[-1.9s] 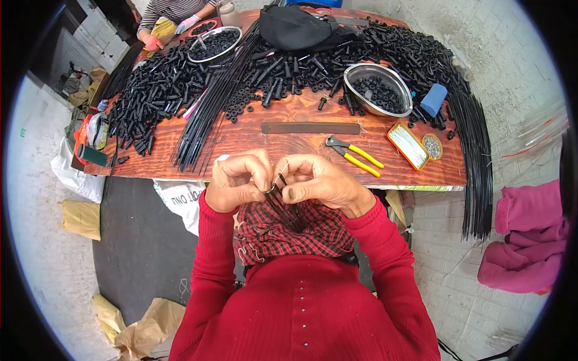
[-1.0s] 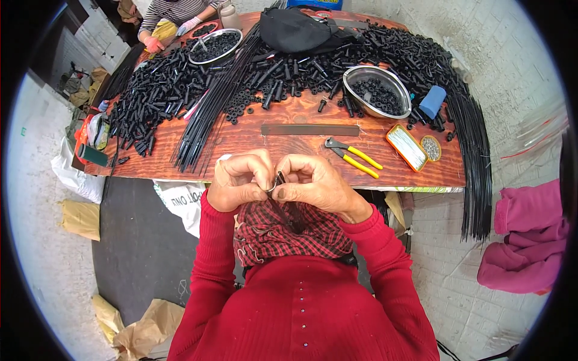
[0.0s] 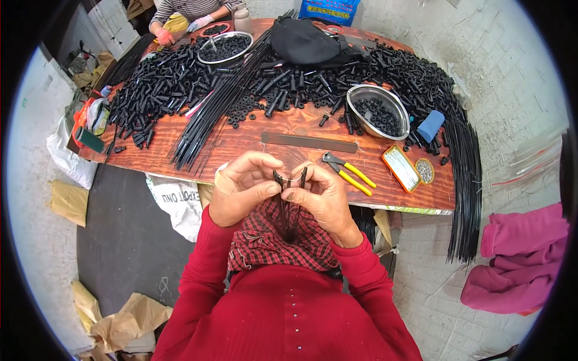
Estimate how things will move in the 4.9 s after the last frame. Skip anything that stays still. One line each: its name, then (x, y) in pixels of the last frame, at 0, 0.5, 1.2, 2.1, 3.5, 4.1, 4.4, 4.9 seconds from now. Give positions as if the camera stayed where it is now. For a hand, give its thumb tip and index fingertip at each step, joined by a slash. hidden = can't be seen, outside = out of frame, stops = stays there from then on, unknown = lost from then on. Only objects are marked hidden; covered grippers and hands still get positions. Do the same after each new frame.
bundle of black umbrella ribs: (289, 209) (290, 210) (310, 206) (317, 207) (291, 199) stops
left hand: (276, 188)/(276, 162) (280, 189)/(277, 168) (280, 163)/(279, 152) (357, 114)/(359, 108) (273, 150)/(289, 141) (271, 151)/(295, 148) (281, 149)/(295, 147) (281, 150)/(291, 144)
right hand: (284, 196)/(294, 188) (282, 195)/(290, 190) (291, 192)/(296, 188) (306, 200)/(317, 196) (288, 179)/(289, 174) (290, 175)/(289, 169) (287, 174)/(293, 174) (288, 174)/(289, 170)

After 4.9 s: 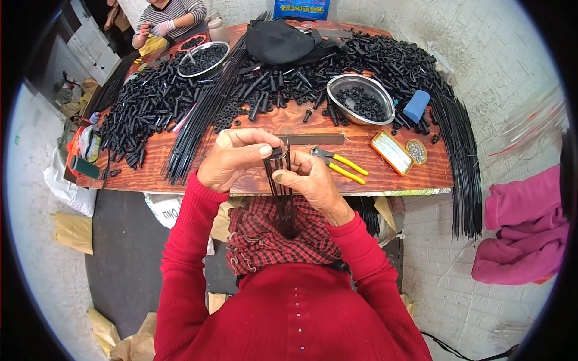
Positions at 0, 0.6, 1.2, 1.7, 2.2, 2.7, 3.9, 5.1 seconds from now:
bundle of black umbrella ribs: (283, 195) (282, 196) (281, 197) (282, 203) (279, 197) (269, 195) (268, 188) (264, 199)
small black plastic ring cap: (276, 152) (276, 157) (279, 159) (282, 171) (265, 158) (248, 155) (248, 146) (240, 156)
left hand: (264, 150)/(273, 142) (263, 158)/(273, 148) (272, 171)/(277, 143) (276, 183)/(276, 157) (260, 173)/(264, 139) (251, 166)/(252, 146) (250, 157)/(252, 136) (236, 165)/(245, 142)
right hand: (275, 172)/(277, 169) (279, 175)/(273, 170) (281, 174)/(278, 171) (282, 188)/(277, 181) (266, 177)/(269, 175) (267, 165)/(264, 163) (263, 163)/(263, 166) (248, 176)/(264, 178)

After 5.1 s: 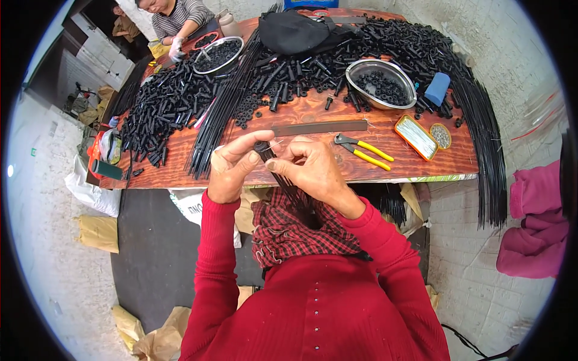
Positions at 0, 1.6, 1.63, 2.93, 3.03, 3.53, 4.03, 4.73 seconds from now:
bundle of black umbrella ribs: (289, 188) (292, 189) (293, 189) (301, 187) (301, 186) (299, 187) stops
yellow-handled pincers: (361, 150) (361, 150) (361, 150) (356, 147) (350, 153) (355, 140) (358, 146) (352, 178)
small black plastic ring cap: (262, 146) (270, 148) (272, 148) (292, 143) (293, 144) (298, 143) (299, 146) (297, 154)
left hand: (258, 154)/(267, 132) (282, 159)/(275, 135) (284, 159)/(277, 135) (299, 150)/(309, 133) (299, 150)/(310, 129) (308, 149)/(315, 130) (308, 152)/(319, 137) (300, 159)/(312, 143)
right hand: (271, 165)/(288, 168) (282, 161)/(291, 146) (285, 159)/(294, 146) (353, 154)/(353, 162) (349, 165)/(353, 163) (373, 151)/(353, 136) (362, 157)/(368, 139) (362, 168)/(368, 199)

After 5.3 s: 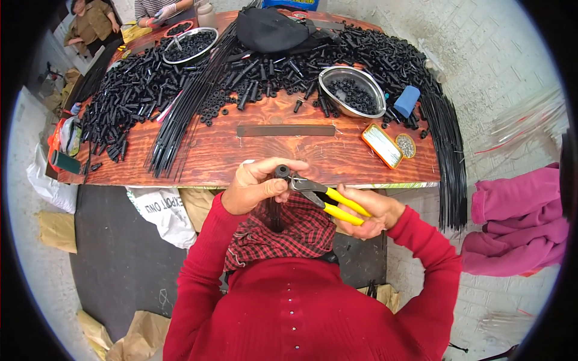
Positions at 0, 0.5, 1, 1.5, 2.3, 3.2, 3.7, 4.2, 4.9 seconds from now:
bundle of black umbrella ribs: (275, 204) (273, 197) (270, 198) (272, 197) (271, 195) (275, 197) (274, 196) (284, 189) (289, 187)
yellow-handled pincers: (330, 200) (321, 188) (319, 183) (325, 176) (325, 173) (324, 190) (382, 156) (413, 144) (413, 141)
small black plastic ring cap: (282, 171) (276, 157) (275, 160) (277, 157) (276, 158) (274, 158) (261, 155) (263, 148) (271, 145)
left hand: (287, 180)/(300, 162) (282, 164)/(293, 151) (280, 168)/(291, 153) (283, 166)/(294, 151) (281, 168)/(295, 152) (276, 167)/(292, 149) (262, 162)/(281, 145) (264, 154)/(279, 136) (271, 153)/(288, 138)
right hand: (341, 178)/(345, 231) (333, 223)/(331, 205) (320, 197)/(320, 177) (332, 186)/(319, 162) (334, 180)/(322, 164) (326, 196)/(320, 197) (371, 159)/(361, 160) (406, 146)/(409, 147) (407, 144)/(409, 143)

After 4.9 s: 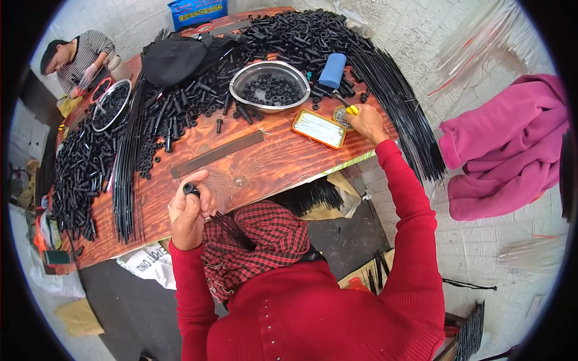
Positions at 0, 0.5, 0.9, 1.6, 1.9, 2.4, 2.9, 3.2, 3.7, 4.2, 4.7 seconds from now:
bundle of black umbrella ribs: (222, 219) (221, 218) (218, 236) (209, 228) stops
yellow-handled pincers: (352, 110) (311, 119) (226, 213) (228, 181) (227, 185) (227, 171) (227, 170) (227, 173) (244, 183) (245, 197) (247, 194)
small black plastic ring cap: (189, 188) (203, 179) (195, 191) (187, 190) (189, 189) (192, 188) (194, 188) (196, 187) (189, 192) (192, 191) (194, 192)
left hand: (189, 197)/(205, 171) (204, 184)/(219, 167) (210, 191)/(214, 192) (202, 191)/(210, 191) (204, 192)/(210, 185) (193, 195)/(204, 171) (196, 197)/(206, 171) (200, 193)/(205, 168) (186, 200)/(202, 170) (191, 199)/(209, 182) (198, 199)/(210, 183)
right hand: (348, 115)/(351, 113) (294, 128)/(299, 131) (227, 202)/(224, 189) (215, 194)/(216, 183) (214, 192)/(211, 182) (208, 185)/(208, 190) (208, 186)/(210, 190) (207, 184)/(211, 188) (230, 193)/(243, 201) (237, 206)/(243, 208) (237, 207)/(250, 209)

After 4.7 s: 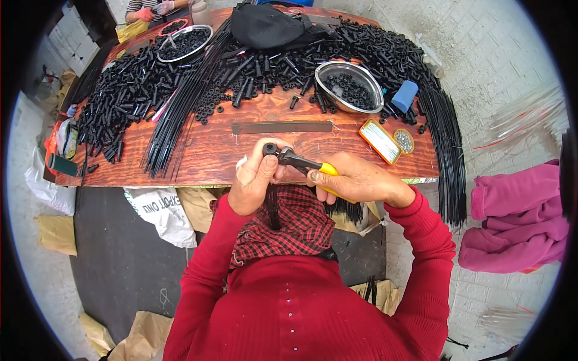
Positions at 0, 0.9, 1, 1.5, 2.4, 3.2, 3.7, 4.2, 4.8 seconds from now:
bundle of black umbrella ribs: (272, 191) (271, 191) (272, 191) (266, 189) (275, 181) (143, 139) (159, 125) hidden hidden
yellow-handled pincers: (320, 171) (325, 164) (325, 164) (313, 153) (324, 149) (327, 159) stops
small black plastic ring cap: (270, 149) (271, 148) (271, 148) (262, 143) (280, 135) hidden hidden hidden hidden
left hand: (275, 156)/(287, 147) (277, 154)/(286, 147) (276, 153)/(287, 147) (257, 141)/(280, 132) (277, 173)/(283, 161) (184, 72)/(180, 70) (195, 74)/(188, 68) (240, 118)/(244, 109) (253, 113)/(258, 109)
right hand: (309, 178)/(313, 185) (312, 167)/(325, 187) (312, 167)/(331, 188) (314, 158)/(318, 148) (313, 156)/(307, 143) (325, 168)/(333, 153) (326, 170)/(332, 150) (318, 148)/(324, 127) (271, 47)/(281, 13)

